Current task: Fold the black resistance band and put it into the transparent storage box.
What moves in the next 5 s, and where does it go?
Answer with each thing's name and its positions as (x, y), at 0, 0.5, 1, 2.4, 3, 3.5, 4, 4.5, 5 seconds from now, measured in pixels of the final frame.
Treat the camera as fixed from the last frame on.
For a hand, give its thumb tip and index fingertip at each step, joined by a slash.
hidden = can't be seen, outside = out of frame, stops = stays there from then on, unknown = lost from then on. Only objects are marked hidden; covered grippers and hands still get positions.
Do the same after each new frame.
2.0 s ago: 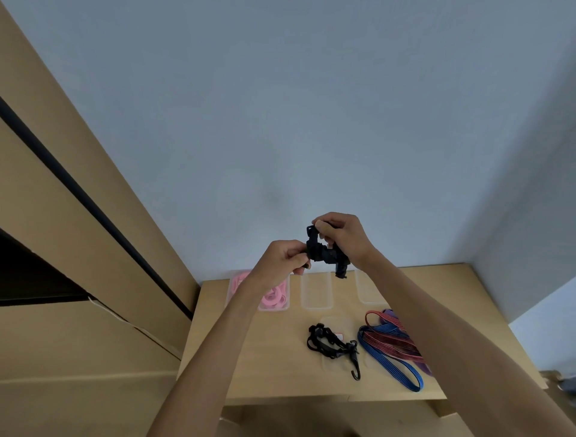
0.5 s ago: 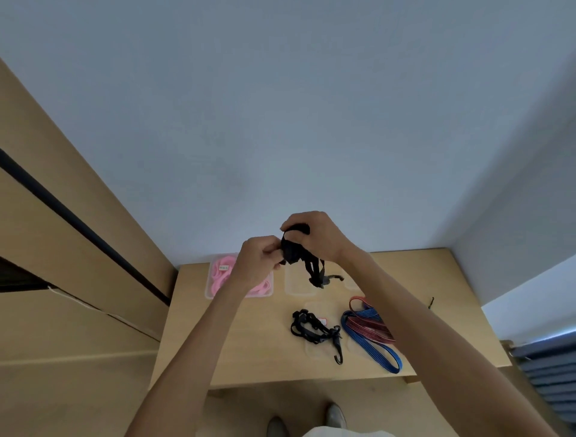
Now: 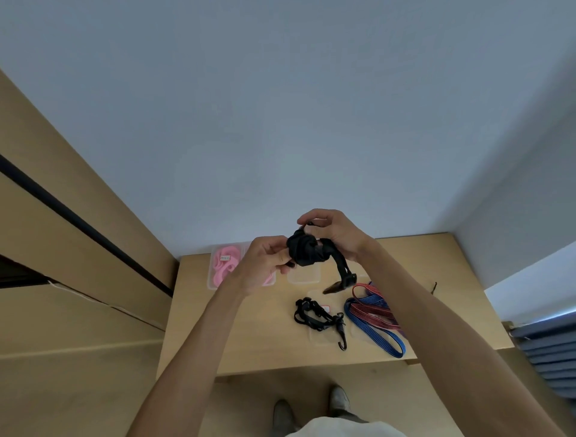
black elastic strap with hooks: (308, 248) (309, 225) (282, 240) (294, 230) (297, 231) (294, 228) (303, 231) (313, 243) (325, 239)
left hand: (296, 253)/(303, 250) (294, 229)/(301, 228) (265, 243)/(268, 248) (285, 239)/(290, 240) (283, 238)/(287, 246) (277, 237)/(283, 238) (287, 241)/(292, 235) (298, 251)/(300, 241) (312, 246)/(314, 239)
right hand: (304, 230)/(299, 226) (308, 238)/(302, 254) (301, 250)/(295, 245) (311, 239)/(298, 229) (314, 245)/(307, 236) (300, 228)/(301, 232) (314, 235)/(310, 232) (324, 243)/(324, 247) (342, 236)/(339, 236)

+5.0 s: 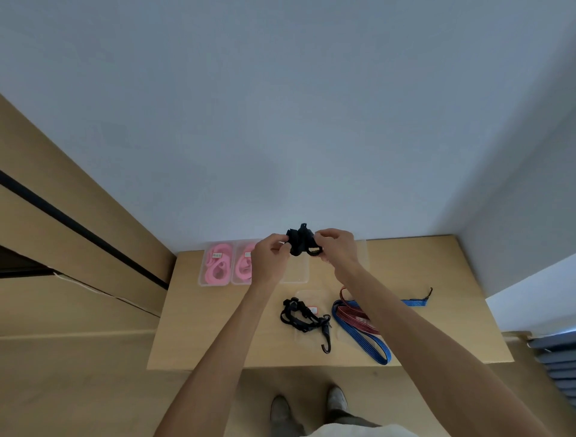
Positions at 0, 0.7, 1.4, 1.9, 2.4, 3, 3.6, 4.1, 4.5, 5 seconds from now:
black elastic strap with hooks: (302, 241) (291, 249) stops
black elastic strap with hooks: (303, 317) (303, 317) (303, 317) (303, 317) (303, 317) (305, 317) (303, 307) (303, 310) (300, 306) (307, 267)
left hand: (286, 247)/(289, 240) (279, 256)/(280, 259) (279, 251)/(280, 256) (279, 252)/(282, 252) (273, 262)/(275, 264) (301, 317)/(301, 315) (303, 329)/(298, 323) (294, 320)/(291, 321) (291, 316)/(290, 318) (281, 252)/(285, 250)
right hand: (317, 238)/(314, 238) (297, 249)/(298, 244) (298, 253)/(297, 249) (301, 257)/(296, 257) (302, 266)/(299, 262) (315, 322)/(312, 315) (327, 313)/(321, 307) (327, 319)/(319, 308) (323, 314)/(313, 301) (310, 229)/(297, 255)

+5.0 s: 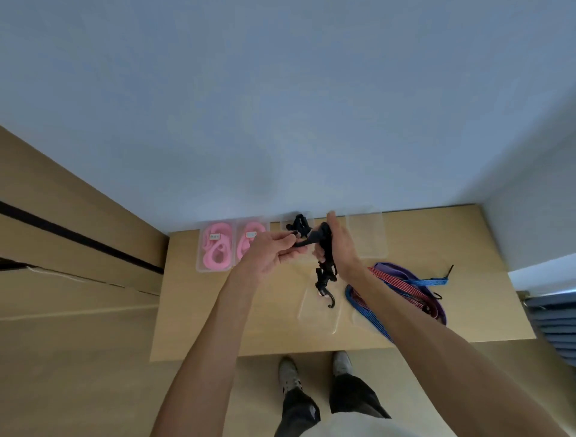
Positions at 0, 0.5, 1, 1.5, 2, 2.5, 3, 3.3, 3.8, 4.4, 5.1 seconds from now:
black elastic strap with hooks: (324, 255) (316, 216) (287, 222) (304, 209) (270, 212) (300, 211) (268, 214) (289, 214) (296, 207) (272, 192) (260, 184)
left hand: (294, 239)/(298, 237) (286, 201)/(289, 205) (265, 194)/(266, 203) (273, 209)/(274, 214) (249, 210)/(242, 221) (276, 213)/(273, 222) (254, 216)/(244, 229) (269, 219)/(261, 229) (277, 211)/(283, 213) (255, 197)/(256, 207) (246, 191)/(249, 203)
right hand: (329, 212)/(313, 242) (325, 165)/(306, 187) (277, 240)/(280, 242) (293, 187)/(291, 196) (278, 239)/(280, 239) (297, 189)/(287, 199) (287, 240)/(283, 238) (295, 197)/(286, 191) (307, 182)/(290, 202) (275, 229)/(274, 214) (268, 218)/(265, 209)

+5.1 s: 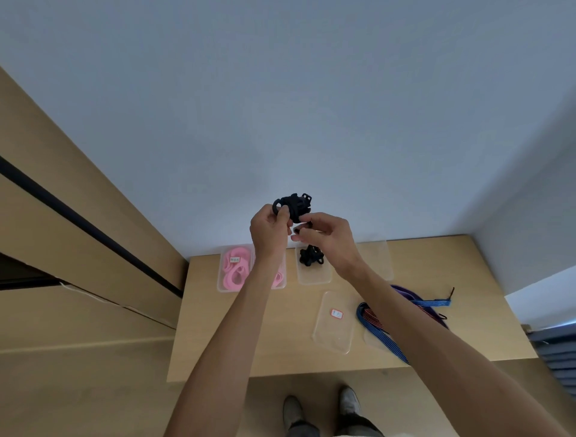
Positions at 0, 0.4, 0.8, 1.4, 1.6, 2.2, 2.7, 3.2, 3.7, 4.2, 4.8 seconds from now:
black elastic strap with hooks: (294, 205) (308, 216) (314, 231) (309, 238) (313, 243) (315, 260) (313, 257) (316, 259) (316, 256) (316, 263) (316, 263)
left hand: (282, 211)/(285, 220) (291, 220)/(288, 228) (299, 234)/(291, 241) (295, 235)/(289, 245) (292, 243)/(297, 236) (303, 269)/(308, 269) (303, 270)/(307, 270) (302, 268)/(303, 268) (301, 269)/(303, 270) (309, 307)/(313, 308) (313, 317)/(314, 315)
right hand: (303, 232)/(300, 224) (322, 203)/(319, 216) (321, 210)/(326, 216) (306, 249)/(315, 221) (309, 255)/(318, 229) (311, 272)/(321, 261) (311, 268)/(317, 268) (321, 278)/(322, 275) (332, 272)/(327, 271) (349, 313)/(350, 309) (353, 316)/(352, 312)

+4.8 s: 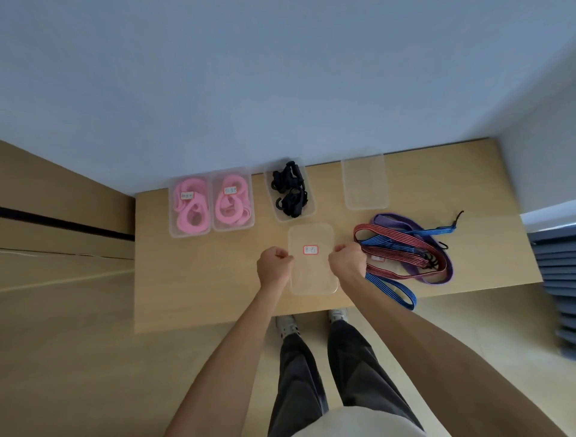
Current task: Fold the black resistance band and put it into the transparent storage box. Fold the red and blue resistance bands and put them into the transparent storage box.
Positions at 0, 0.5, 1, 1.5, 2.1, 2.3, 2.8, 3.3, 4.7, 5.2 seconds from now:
clear plastic lid with red-edged label: (312, 259) (293, 196) (289, 202) stops
transparent storage box: (290, 191) (290, 191) (290, 191) (291, 205) stops
blue striped resistance band: (396, 245) (396, 245) (396, 245) (396, 245) (396, 245) (396, 245) (396, 245) (396, 245) (388, 248) (413, 266)
left hand: (288, 261)/(290, 258) (267, 205)/(269, 200) (267, 207)/(270, 209) (263, 204)/(268, 210) (264, 209)/(268, 219) (267, 234)/(271, 234) (272, 202)/(269, 185) (277, 202)/(273, 187) (439, 238)/(439, 225) (456, 187)/(461, 171)
right hand: (336, 257)/(335, 251) (321, 191)/(317, 179) (313, 199)/(310, 190) (316, 195)/(310, 196) (308, 201)/(306, 203) (305, 219)/(308, 226) (302, 200)/(300, 179) (297, 198)/(297, 180) (484, 258)/(465, 248) (449, 226)/(447, 207)

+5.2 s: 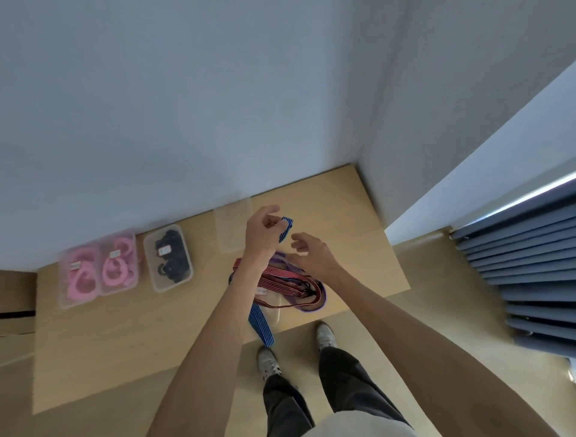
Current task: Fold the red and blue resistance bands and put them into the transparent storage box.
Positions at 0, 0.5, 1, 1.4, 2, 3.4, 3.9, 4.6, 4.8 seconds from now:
blue striped resistance band: (258, 302) (251, 305) (272, 251) (246, 307) stops
red striped resistance band: (284, 281) (261, 283) (274, 290) (255, 285) (263, 259) (257, 264) (227, 257) (123, 301) (140, 302)
left hand: (283, 223)/(282, 209) (252, 237)/(257, 220) (267, 254)/(276, 249) (293, 285)/(297, 267) (267, 229)/(277, 222) (267, 236)/(270, 232) (239, 231)/(243, 217) (82, 191)/(83, 144) (97, 207)/(107, 188)
right hand: (288, 258)/(292, 239) (275, 282)/(267, 268) (314, 278)/(313, 267) (326, 278)/(326, 262) (299, 267)/(292, 264) (275, 237)/(271, 233) (241, 221)/(225, 216) (119, 210)/(129, 225) (117, 199)/(110, 202)

